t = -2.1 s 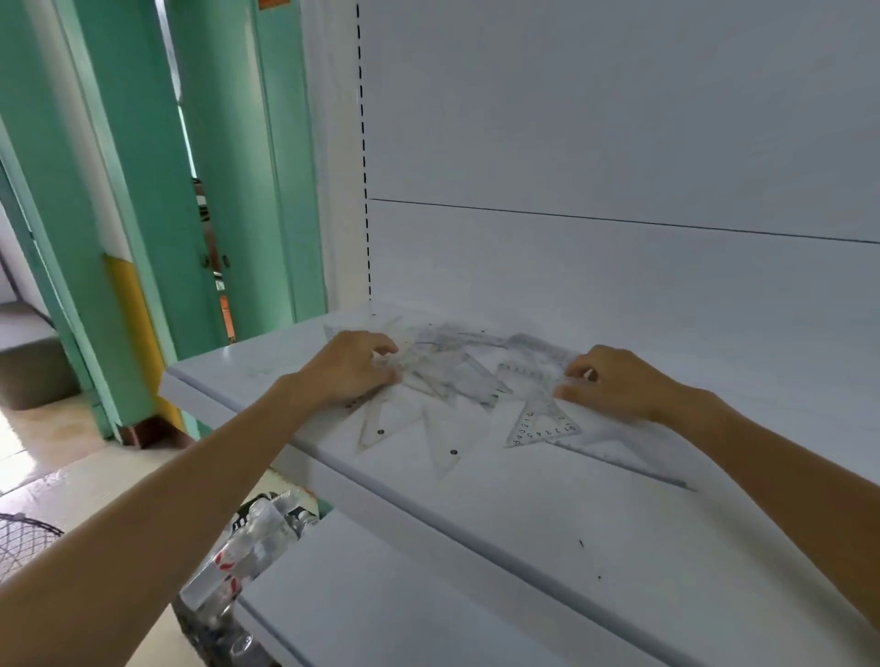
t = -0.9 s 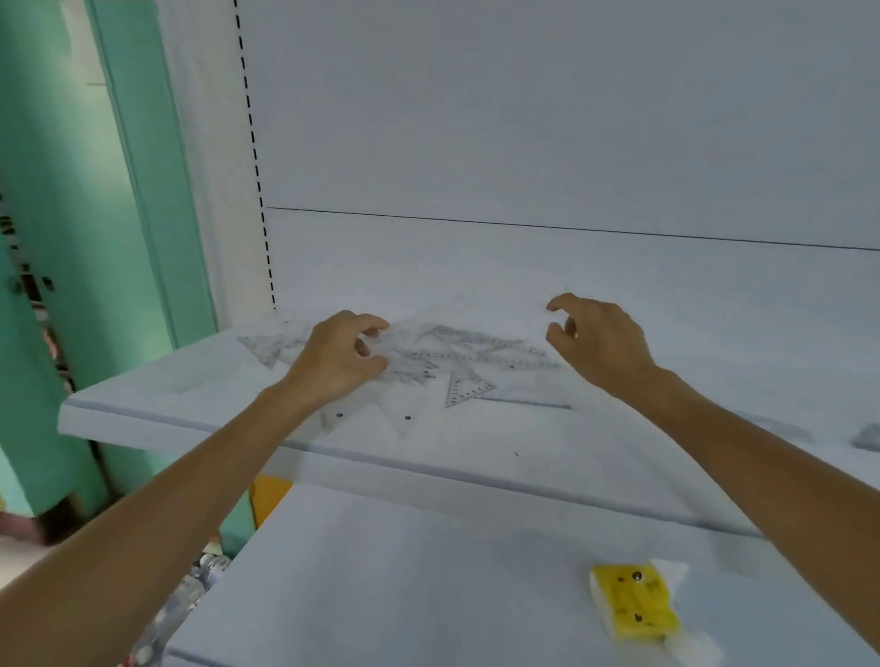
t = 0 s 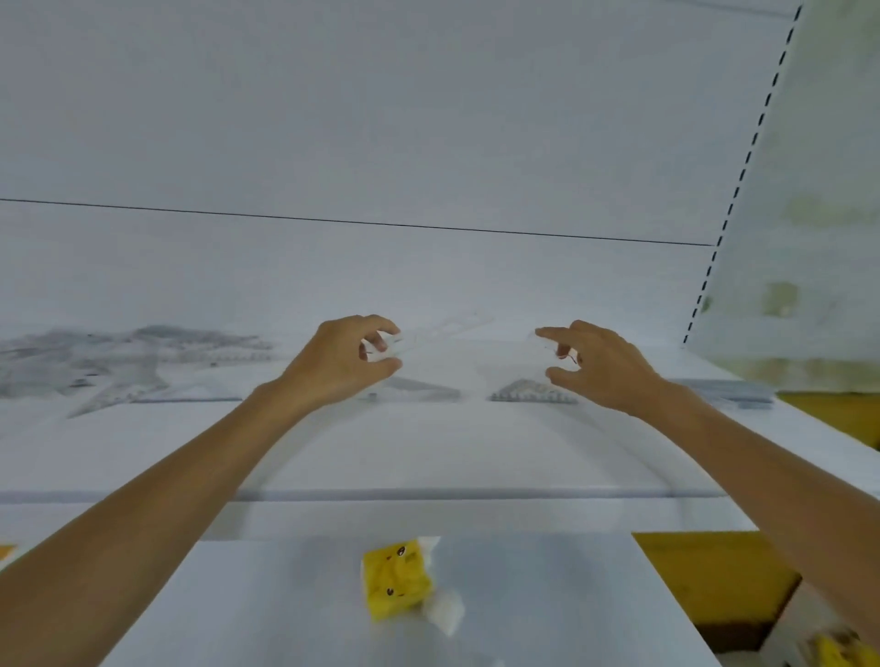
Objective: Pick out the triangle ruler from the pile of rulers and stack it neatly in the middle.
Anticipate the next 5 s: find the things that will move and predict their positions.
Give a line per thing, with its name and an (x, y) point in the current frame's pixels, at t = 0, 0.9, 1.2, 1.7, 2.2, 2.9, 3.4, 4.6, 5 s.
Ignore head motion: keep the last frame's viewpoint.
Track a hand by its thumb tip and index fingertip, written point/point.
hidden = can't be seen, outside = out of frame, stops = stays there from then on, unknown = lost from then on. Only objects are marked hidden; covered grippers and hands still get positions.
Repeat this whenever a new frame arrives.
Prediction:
clear straight ruler with faint markings: (433, 331) (572, 343) (564, 345) (598, 343) (698, 365) (704, 385) hidden hidden hidden
clear straight ruler: (539, 349) (657, 370) (657, 375) (667, 384) (708, 386) hidden hidden hidden hidden
clear straight ruler with black markings: hidden hidden hidden hidden hidden hidden hidden (145, 354) (166, 329)
left hand: (401, 361)/(402, 336) (540, 369)/(538, 348) (533, 372)/(530, 352) (568, 367)/(563, 347) (676, 380)/(664, 360) (690, 387)/(666, 369) (517, 359)/(510, 350) outside outside
right hand: (544, 365)/(534, 324) (662, 386)/(642, 361) (654, 389)/(634, 364) (699, 396)/(681, 368) (755, 435)/(735, 424) (757, 432)/(735, 424) (624, 334)/(612, 327) (163, 357)/(163, 341) (183, 331)/(190, 321)

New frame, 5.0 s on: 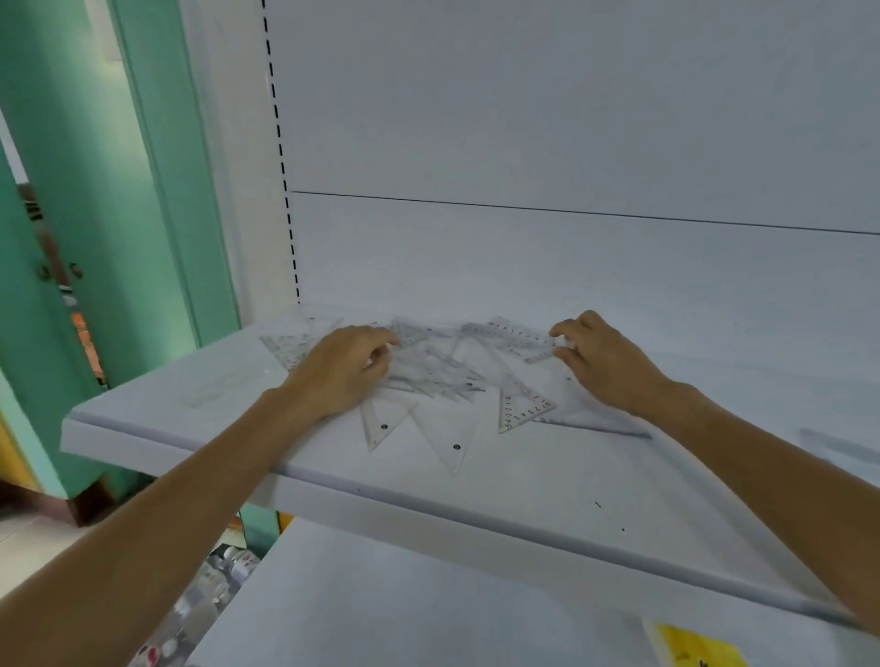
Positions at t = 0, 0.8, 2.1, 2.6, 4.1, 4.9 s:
clear straight ruler with black markings: (529, 337) (659, 345) outside outside outside outside
clear long triangle ruler with black markings: (406, 358) (519, 330) outside outside (845, 438) (841, 450)
left hand: (387, 352)/(398, 342) (542, 345)/(518, 283) outside outside outside/(830, 414) (874, 465)/(822, 423)
right hand: (555, 342)/(549, 330) (684, 355)/(671, 342) outside outside outside outside

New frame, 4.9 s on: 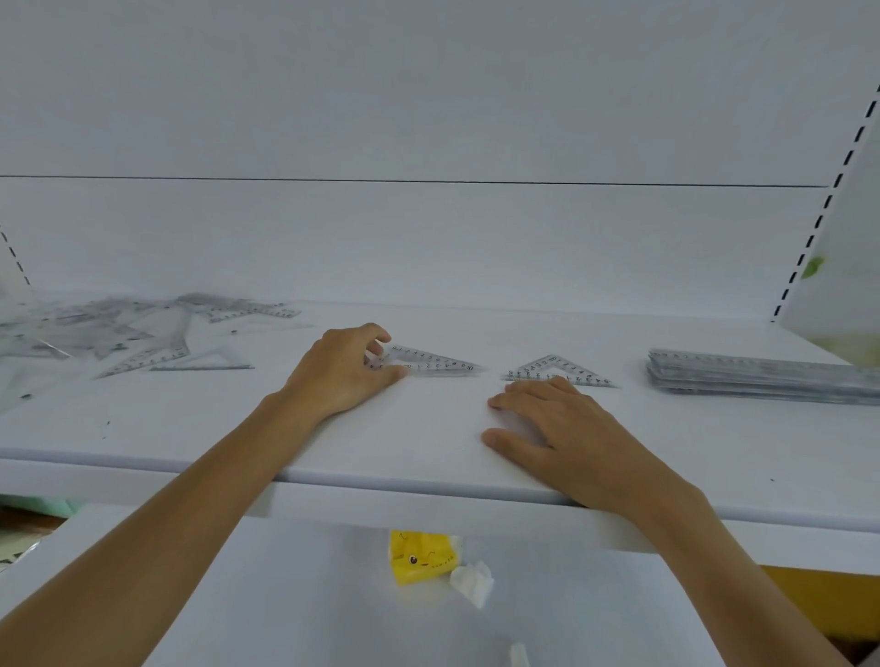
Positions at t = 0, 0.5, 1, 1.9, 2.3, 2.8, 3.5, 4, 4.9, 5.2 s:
clear straight ruler: hidden hidden hidden (166, 337) (183, 320) (206, 315) (225, 308) (250, 275) (483, 229) (621, 274)
clear long triangle ruler with faint markings: hidden hidden hidden hidden hidden hidden (129, 326) (122, 297) (373, 288) (487, 315)
left hand: (406, 366)/(391, 339) (375, 344)/(367, 316) (52, 335)/(56, 327) (82, 341)/(91, 317) (82, 336)/(91, 309) (134, 325)/(139, 285) (139, 316)/(123, 316) (131, 293)/(93, 305) (356, 278)/(348, 281) (469, 337)/(488, 290)
right hand: (480, 428)/(478, 392) (467, 408)/(466, 375) (269, 307)/(279, 296) (149, 331)/(167, 325) (185, 307)/(175, 296) (184, 324)/(186, 298) (194, 310)/(202, 291) (227, 301)/(214, 281) (474, 242)/(478, 233) (642, 292)/(655, 286)

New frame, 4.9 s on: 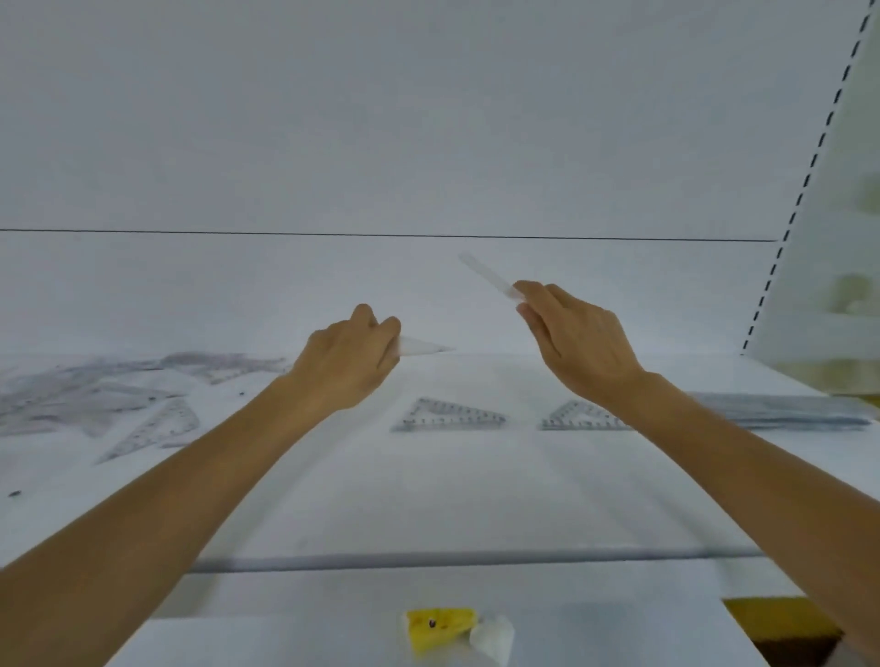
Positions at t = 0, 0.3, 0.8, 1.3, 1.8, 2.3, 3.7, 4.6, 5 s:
clear straight ruler: (498, 281) (622, 319) (684, 383) (678, 392) (771, 399) (771, 399) (771, 399) hidden hidden
clear long triangle ruler with faint markings: (410, 345) (515, 365) (568, 399) (536, 388) (454, 373) (408, 386) (455, 410) (477, 412) (477, 412)
left hand: (394, 337)/(382, 339) (511, 390)/(522, 343) (603, 432)/(572, 377) (560, 415)/(530, 375) (469, 401)/(442, 365) (415, 404)/(400, 377) (451, 412)/(435, 381) (169, 392)/(178, 393) (69, 445)/(77, 421)
right hand: (523, 302)/(519, 292) (674, 344)/(675, 335) (742, 397)/(721, 371) (729, 409)/(705, 379) (620, 387)/(614, 351) (471, 464)/(474, 449) (469, 463)/(469, 455) (307, 388)/(311, 385) (224, 405)/(236, 413)

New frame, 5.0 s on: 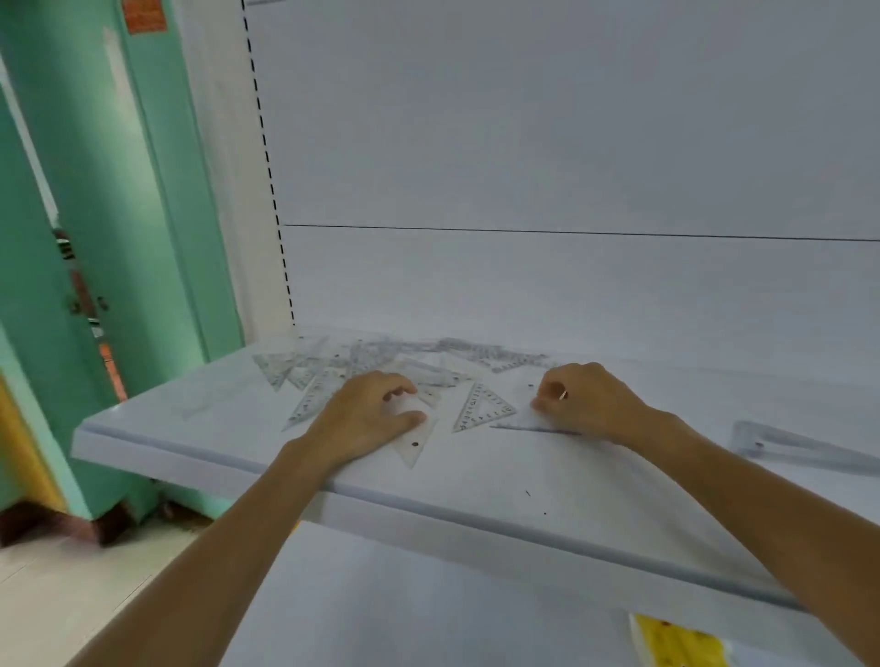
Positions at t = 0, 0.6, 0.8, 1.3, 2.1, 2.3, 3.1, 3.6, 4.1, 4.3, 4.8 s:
clear triangle ruler with dark edge: (539, 419) (534, 465) (535, 481) (550, 441) (655, 428) (745, 426) outside outside outside outside outside
clear triangle ruler with black dot: (411, 433) (432, 466) (451, 463) (425, 473) (534, 396) (619, 395) outside outside outside outside outside
left hand: (423, 411)/(420, 390) (443, 555)/(442, 435) (459, 531)/(459, 431) (465, 486)/(443, 469) (536, 381)/(536, 382) (619, 384)/(615, 367) outside outside outside outside outside
right hand: (535, 395)/(545, 404) (535, 506)/(531, 457) (538, 540)/(532, 467) (566, 465)/(596, 498) (678, 442)/(632, 402) (763, 442)/(723, 391) outside outside outside outside outside

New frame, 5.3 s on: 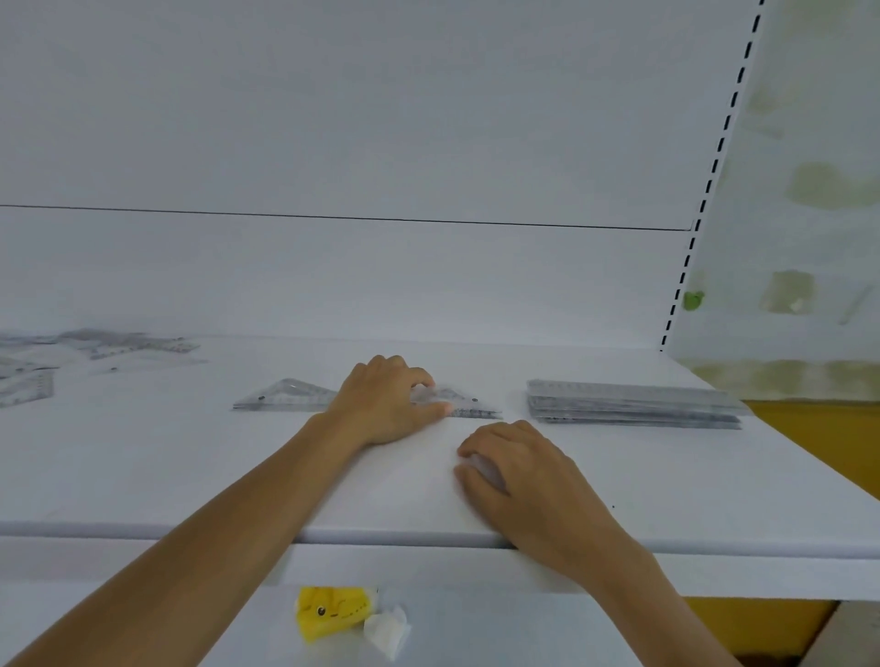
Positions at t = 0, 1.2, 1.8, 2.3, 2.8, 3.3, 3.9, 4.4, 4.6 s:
small clear triangle ruler with black numbers: hidden hidden outside outside outside outside (15, 310) (168, 354) (175, 356)
clear triangle ruler with faint markings: hidden hidden outside outside outside outside (143, 338) (272, 361) (284, 371)
left hand: (449, 399)/(436, 381) outside outside outside outside outside outside/(31, 297) (166, 368)/(182, 325) (179, 380)/(190, 329)
right hand: (456, 452)/(451, 438) (75, 356)/(91, 339) outside outside outside outside (127, 351)/(164, 316) (260, 375)/(288, 341) (278, 383)/(300, 352)

